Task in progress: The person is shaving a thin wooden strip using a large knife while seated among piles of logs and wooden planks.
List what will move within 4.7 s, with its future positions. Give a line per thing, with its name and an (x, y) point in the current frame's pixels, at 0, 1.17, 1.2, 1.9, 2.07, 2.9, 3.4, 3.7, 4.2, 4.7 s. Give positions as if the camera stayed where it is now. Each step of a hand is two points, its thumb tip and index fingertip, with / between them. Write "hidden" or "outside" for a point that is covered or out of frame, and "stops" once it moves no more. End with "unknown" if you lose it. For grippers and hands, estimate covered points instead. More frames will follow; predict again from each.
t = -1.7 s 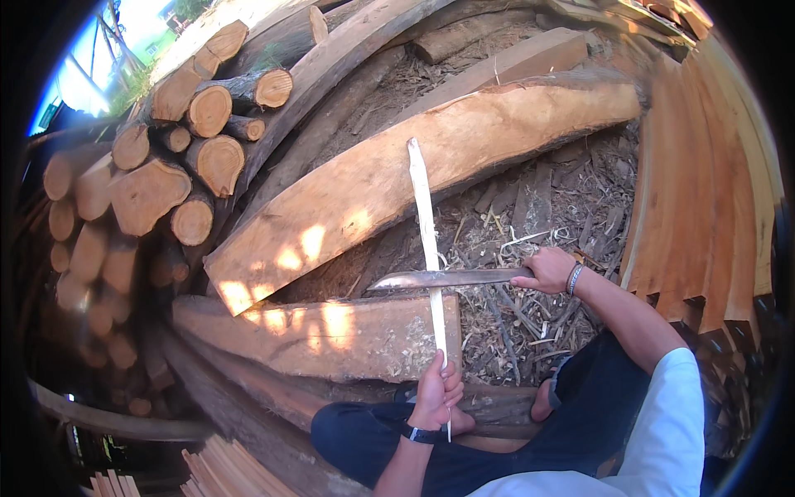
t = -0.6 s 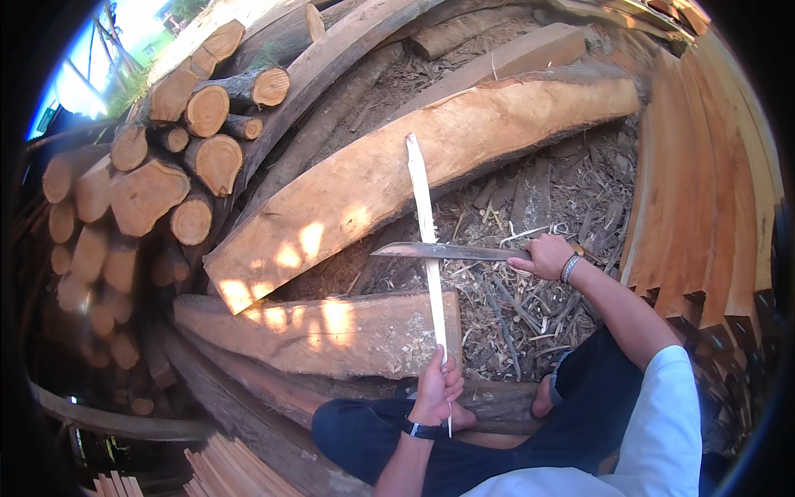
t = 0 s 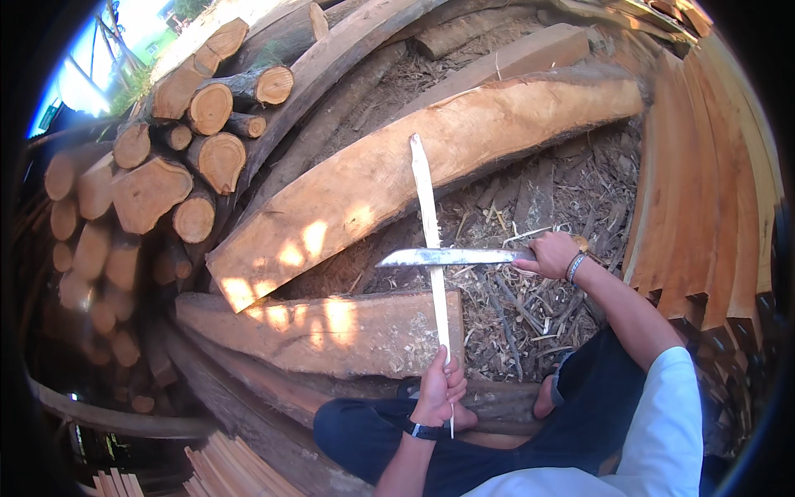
thin pale wooden strip: (437, 285) (443, 280) (443, 280) (440, 278) (427, 271) (473, 265) (483, 168) (473, 201) (452, 194) (438, 253)
large machete knife: (472, 256) (468, 241) (469, 251) (462, 202) (464, 168) (520, 167) (521, 143) (512, 146) (476, 165) (478, 177)
left hand: (440, 344)/(446, 371) (447, 345)/(459, 366) (447, 346)/(459, 366) (444, 343)/(458, 364) (436, 338)/(452, 356) (478, 309)/(496, 322) (486, 223)/(508, 237) (482, 234)/(494, 250) (467, 226)/(477, 240) (439, 293)/(448, 315)
right hand: (513, 263)/(542, 260) (509, 260)/(539, 262) (509, 264)/(540, 263) (502, 227)/(529, 245) (495, 210)/(518, 228) (537, 202)/(542, 203) (550, 194)/(558, 200) (539, 192)/(557, 212) (523, 204)/(547, 223) (528, 230)/(542, 246)

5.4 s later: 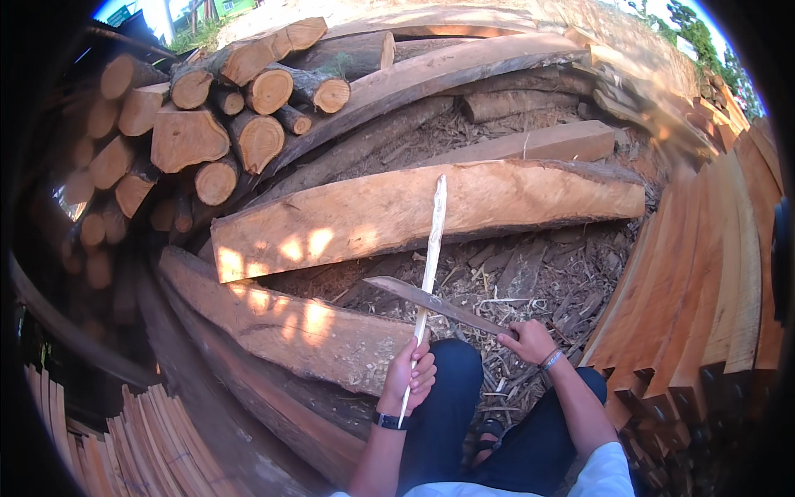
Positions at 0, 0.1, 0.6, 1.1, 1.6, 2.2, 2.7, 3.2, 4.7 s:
thin pale wooden strip: (425, 296) (425, 292) (420, 293) (413, 296) (420, 293) (421, 295) (437, 298) (438, 299) (452, 299)
large machete knife: (456, 313) (451, 315) (452, 290) (444, 301) (450, 275) (449, 269) (465, 256) (457, 292) (459, 285)
left hand: (414, 337)/(416, 357) (410, 339)/(411, 359) (401, 341)/(396, 359) (401, 341)/(396, 360) (404, 338)/(400, 357) (409, 337)/(407, 358) (431, 334)/(434, 355) (438, 339)/(444, 360) (455, 338)/(457, 355)
right hand: (497, 337)/(514, 339) (493, 334)/(510, 336) (481, 319)/(502, 322) (483, 318)/(502, 319) (481, 306)/(498, 311) (484, 296)/(501, 305) (493, 295)/(507, 309) (500, 313)/(524, 318) (503, 296)/(534, 301)

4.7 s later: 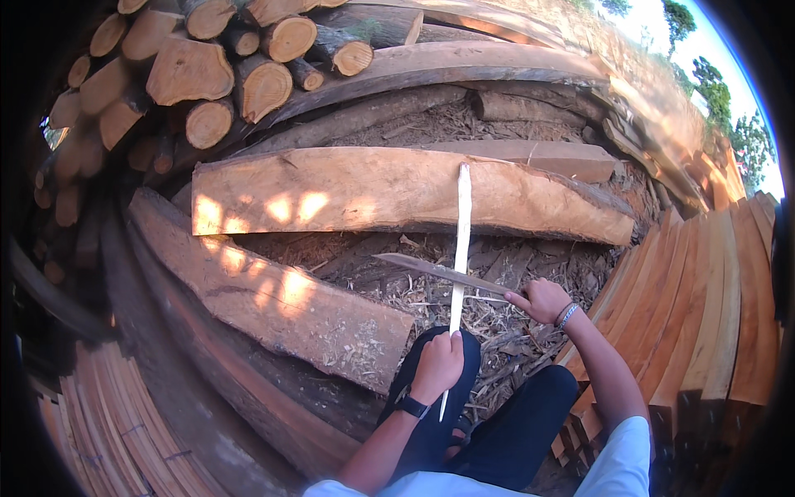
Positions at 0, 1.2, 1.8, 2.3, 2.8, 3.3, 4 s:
thin pale wooden strip: (458, 292) (458, 301) (458, 299) (467, 264) (463, 267) (463, 259) (463, 266)
large machete knife: (462, 278) (478, 275) (475, 289) (477, 290) (469, 305) (473, 306) (477, 294)
left hand: (458, 332)/(454, 350) (453, 345)/(472, 348) (450, 340)/(469, 340) (449, 314)/(470, 321) (446, 330)/(458, 347) (442, 333)/(447, 354) (443, 339)/(445, 359)
right hand: (508, 297)/(532, 307) (513, 303)/(537, 319) (514, 325)/(532, 339) (515, 327)/(535, 344) (515, 329)/(541, 338) (521, 332)/(544, 337) (518, 324)/(541, 333)

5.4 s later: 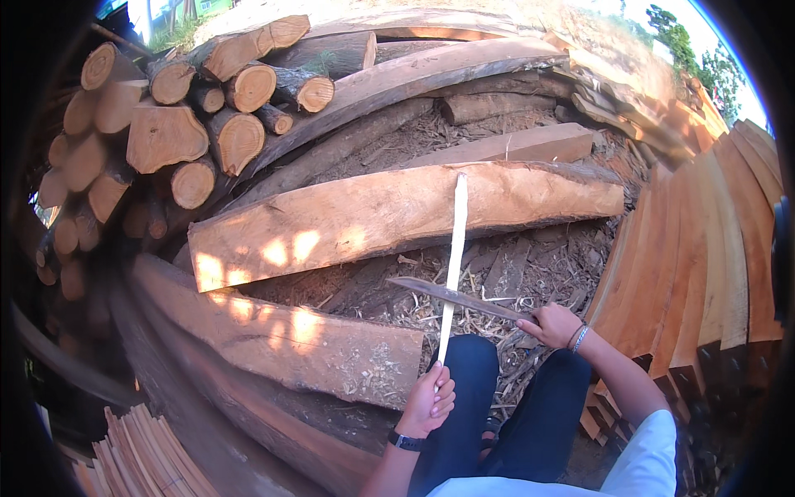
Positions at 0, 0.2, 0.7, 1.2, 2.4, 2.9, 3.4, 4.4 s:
large machete knife: (473, 303) (479, 291) (477, 293) (463, 310) (474, 258) (468, 272) (482, 252) (482, 250)
right hand: (520, 323)/(544, 328) (519, 315)/(543, 322) (517, 316)/(540, 324) (509, 322)/(532, 327) (500, 277)/(525, 287) (500, 284)/(524, 293) (504, 275)/(527, 286) (501, 273)/(523, 286)

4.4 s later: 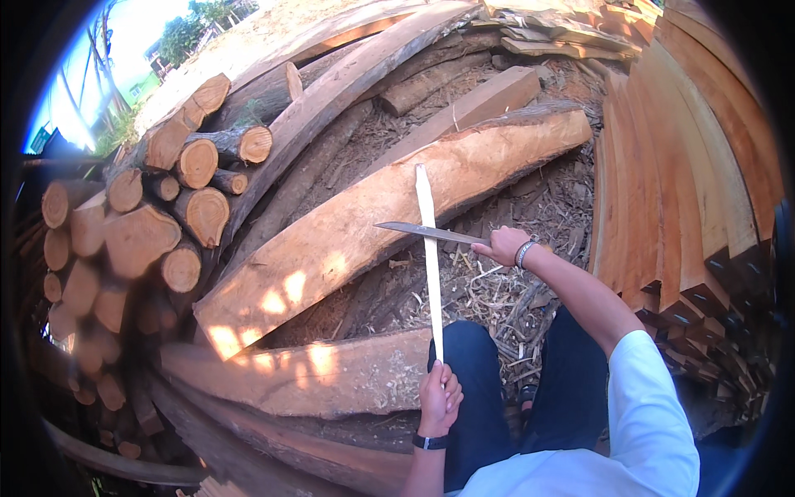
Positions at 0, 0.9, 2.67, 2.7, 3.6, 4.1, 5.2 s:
thin pale wooden strip: (434, 277) (429, 278) (343, 299) (343, 299) (360, 291) stops
large machete knife: (448, 235) (440, 226) (387, 285) (388, 286) (404, 266) (401, 271) (410, 262)
left hand: (436, 361)/(444, 381) (412, 339)/(450, 329) (302, 331)/(330, 334) (302, 332)/(331, 335) (316, 326)/(342, 331) stops
right hand: (475, 251)/(504, 253) (464, 257)/(485, 284) (435, 310)/(452, 317) (436, 309)/(452, 316) (445, 292)/(458, 305) stops

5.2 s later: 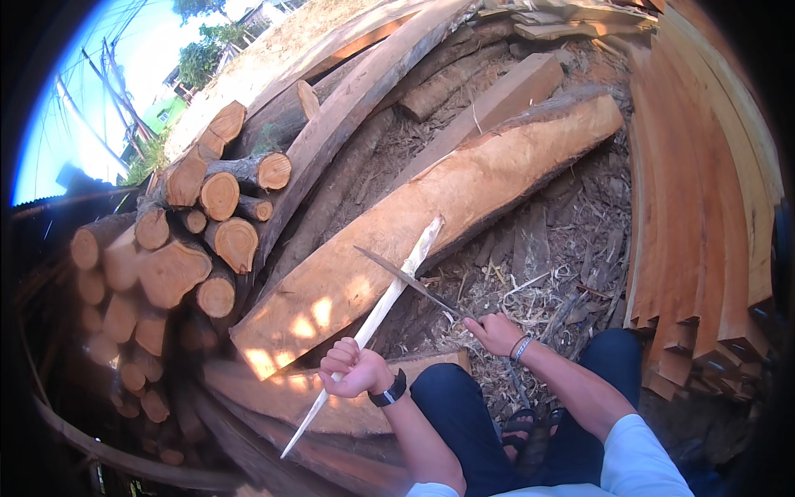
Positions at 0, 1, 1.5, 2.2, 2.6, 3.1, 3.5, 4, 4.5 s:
thin pale wooden strip: (365, 333) (363, 332) (363, 332) (364, 333) (364, 331) (368, 333) (358, 348) stops

